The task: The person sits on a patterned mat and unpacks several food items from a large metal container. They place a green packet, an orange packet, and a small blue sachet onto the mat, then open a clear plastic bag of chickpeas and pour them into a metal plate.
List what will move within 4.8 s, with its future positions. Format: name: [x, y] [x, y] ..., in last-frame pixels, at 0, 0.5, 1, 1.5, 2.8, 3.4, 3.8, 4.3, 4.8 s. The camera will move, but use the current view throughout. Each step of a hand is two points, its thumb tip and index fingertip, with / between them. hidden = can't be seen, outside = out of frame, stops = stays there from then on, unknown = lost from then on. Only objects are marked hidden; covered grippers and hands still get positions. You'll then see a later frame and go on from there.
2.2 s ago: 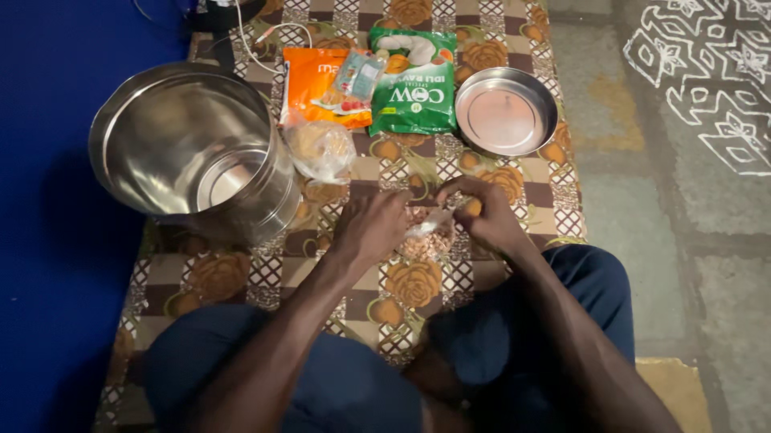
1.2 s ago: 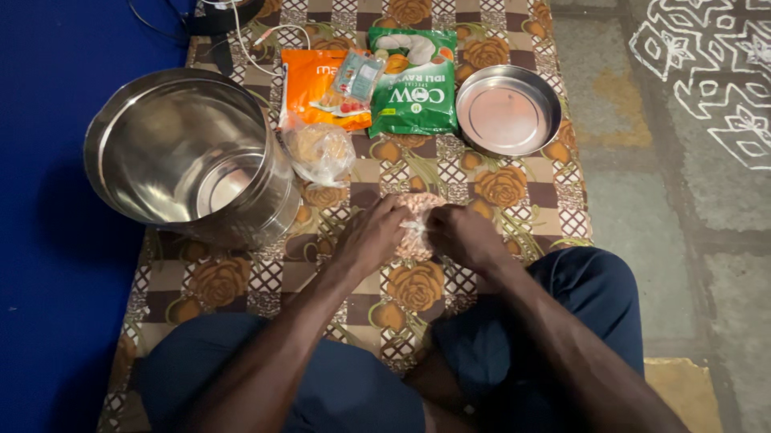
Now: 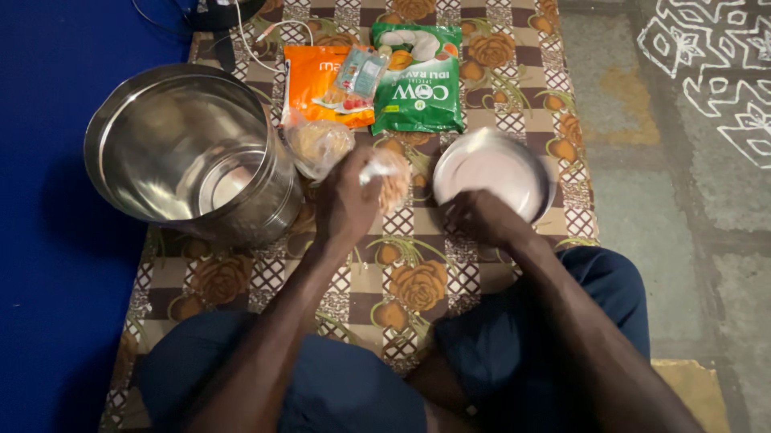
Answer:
clear plastic bag of chickpeas: [385, 180] [380, 179] [402, 200] [403, 213] [389, 212] [397, 216] [403, 224] [406, 226] [408, 230]
round steel plate: [493, 178] [385, 296] [415, 187] [410, 219] [404, 216] stops
left hand: [378, 180]/[370, 160] [374, 167]/[359, 155] [397, 191]/[390, 173] [381, 205]/[381, 189] [365, 207]/[365, 196] [387, 213]/[385, 200] [400, 219]/[398, 212] [402, 210]/[401, 206] [400, 203]/[399, 198]
right hand: [454, 226]/[443, 223] [424, 256]/[429, 237] [457, 209]/[467, 203] [446, 198]/[447, 184] [444, 224]/[439, 206] [429, 213]/[423, 201] [413, 212]/[415, 201] [413, 221]/[414, 202] [412, 215]/[418, 211]

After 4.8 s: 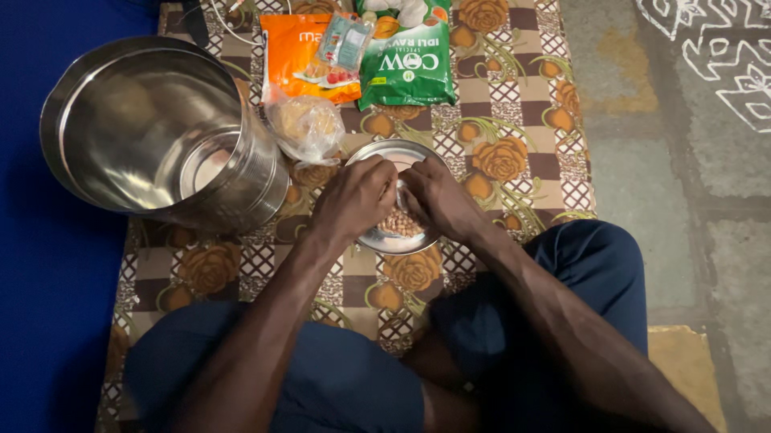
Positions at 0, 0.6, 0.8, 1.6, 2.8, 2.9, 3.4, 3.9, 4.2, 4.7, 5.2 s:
clear plastic bag of chickpeas: [400, 210] [400, 210] [402, 209] [402, 205] [403, 198] [404, 198] [402, 208] [397, 210] [389, 186] [384, 193] [404, 195]
left hand: [392, 183]/[391, 178] [391, 192]/[386, 178] [394, 188]/[386, 177] [395, 189]/[384, 172] [388, 172]/[399, 183] [389, 173]/[401, 183] [393, 185]/[388, 184] [380, 192]/[386, 179] [345, 177]/[352, 166] [384, 176]/[376, 163] [385, 160]/[373, 144]
right hand: [405, 195]/[411, 191] [406, 199]/[404, 182] [417, 195]/[410, 183] [412, 184]/[408, 174] [420, 183]/[416, 172] [418, 185]/[418, 168] [415, 195]/[412, 182] [406, 203]/[411, 201] [464, 163]/[472, 167] [409, 185]/[405, 161] [435, 172]/[434, 157]

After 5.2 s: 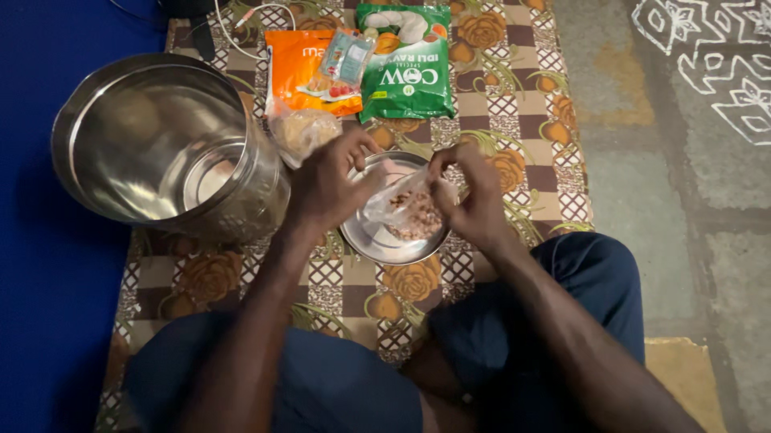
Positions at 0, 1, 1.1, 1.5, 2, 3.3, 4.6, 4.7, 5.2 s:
clear plastic bag of chickpeas: [407, 207] [393, 200] [393, 195] [397, 194] [415, 162] [379, 190] [402, 159] [400, 160] [411, 182]
left hand: [389, 171]/[376, 155] [361, 130]/[372, 117] [335, 127]/[347, 112] [343, 158]/[345, 152] [337, 150]/[386, 150] [382, 150]/[363, 126] [366, 127]/[362, 109] [373, 124]/[373, 105] [387, 149]/[385, 143]
right hand: [438, 183]/[437, 169] [398, 228]/[391, 182] [405, 225]/[392, 174] [431, 201]/[409, 185] [475, 140]/[483, 99] [416, 185]/[417, 171] [447, 157]/[445, 151] [449, 162]/[445, 155] [473, 161]/[470, 153]

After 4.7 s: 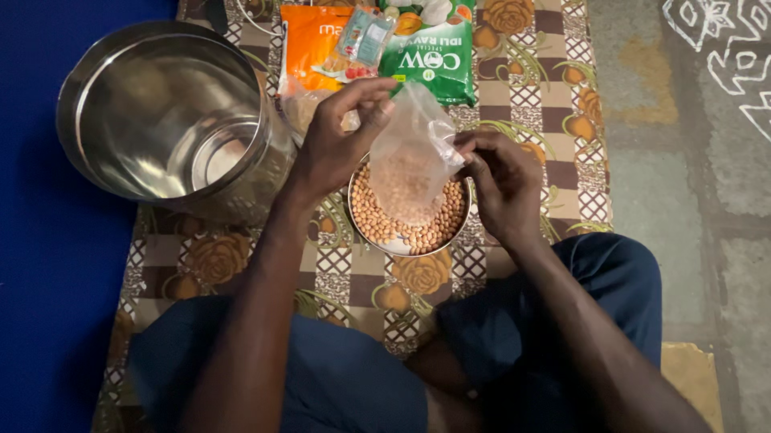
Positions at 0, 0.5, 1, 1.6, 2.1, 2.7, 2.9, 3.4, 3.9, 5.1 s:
clear plastic bag of chickpeas: [414, 153] [425, 176] [418, 162] [427, 163] [408, 118] [465, 118] [395, 127] [402, 118] [418, 136] [436, 175]
clear bag of yellowish food: [304, 113] [304, 113] [304, 113] [304, 113] [304, 113] [304, 113] [304, 113] [304, 113] [304, 113] [336, 114]
left hand: [388, 115]/[389, 95] [402, 142]/[399, 134] [389, 121]/[381, 119] [391, 117]/[385, 117] [331, 83]/[328, 85] [377, 116]/[362, 95] [452, 174]/[424, 124] [361, 111]/[358, 103] [399, 130]/[393, 126] [362, 151]/[325, 92]
right hand: [466, 157]/[462, 150] [490, 157]/[488, 148] [465, 163]/[493, 140] [482, 155]/[493, 152] [488, 139]/[491, 118] [505, 156]/[499, 122] [427, 225]/[404, 211] [442, 183]/[441, 156] [438, 178]/[455, 124] [479, 158]/[468, 144]

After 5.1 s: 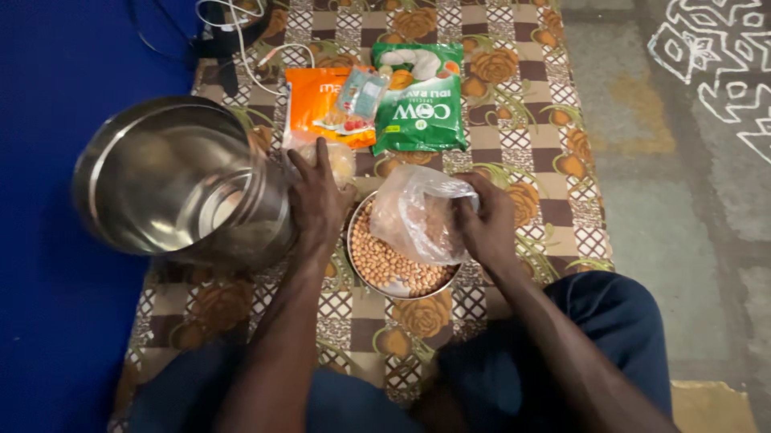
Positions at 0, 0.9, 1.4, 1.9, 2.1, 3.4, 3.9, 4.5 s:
clear plastic bag of chickpeas: [422, 214] [414, 208] [412, 201] [375, 210] [365, 206] [353, 185] [351, 179] [359, 186]
clear bag of yellowish food: [325, 161] [300, 48] [306, 83] stops
left hand: [355, 192]/[318, 139] [327, 90]/[308, 31] [371, 125]/[343, 105] [400, 255]/[377, 166] [417, 277]/[399, 180] [386, 228]/[402, 179] [305, 168]/[309, 142] [324, 174]/[319, 152]
right hand: [461, 198]/[450, 184] [451, 188]/[442, 178] [447, 180]/[443, 161] [417, 229]/[411, 179] [415, 230]/[412, 197] [395, 251]/[407, 185] [413, 218]/[410, 211] [405, 225]/[401, 226]

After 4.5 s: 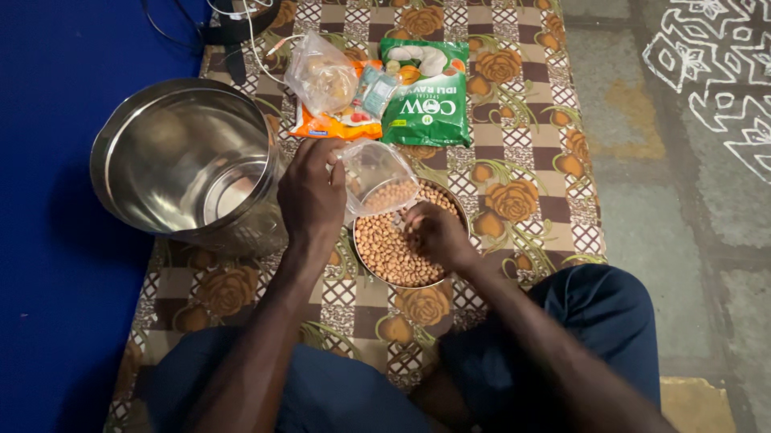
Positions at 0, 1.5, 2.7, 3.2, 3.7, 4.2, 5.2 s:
clear plastic bag of chickpeas: [375, 178] [383, 192] [376, 192] [374, 197] [365, 182] [364, 182] [370, 182]
left hand: [341, 165]/[337, 143] [357, 173]/[354, 169] [373, 182]/[371, 175] [361, 171]/[356, 165] [341, 161]/[338, 157] [342, 162]/[339, 154] [349, 162]/[347, 157]
right hand: [413, 220]/[409, 221] [431, 212]/[421, 217] [461, 178]/[421, 178] [407, 253]/[401, 234] [439, 218]/[430, 202] [402, 255]/[392, 242] [403, 215]/[407, 239]

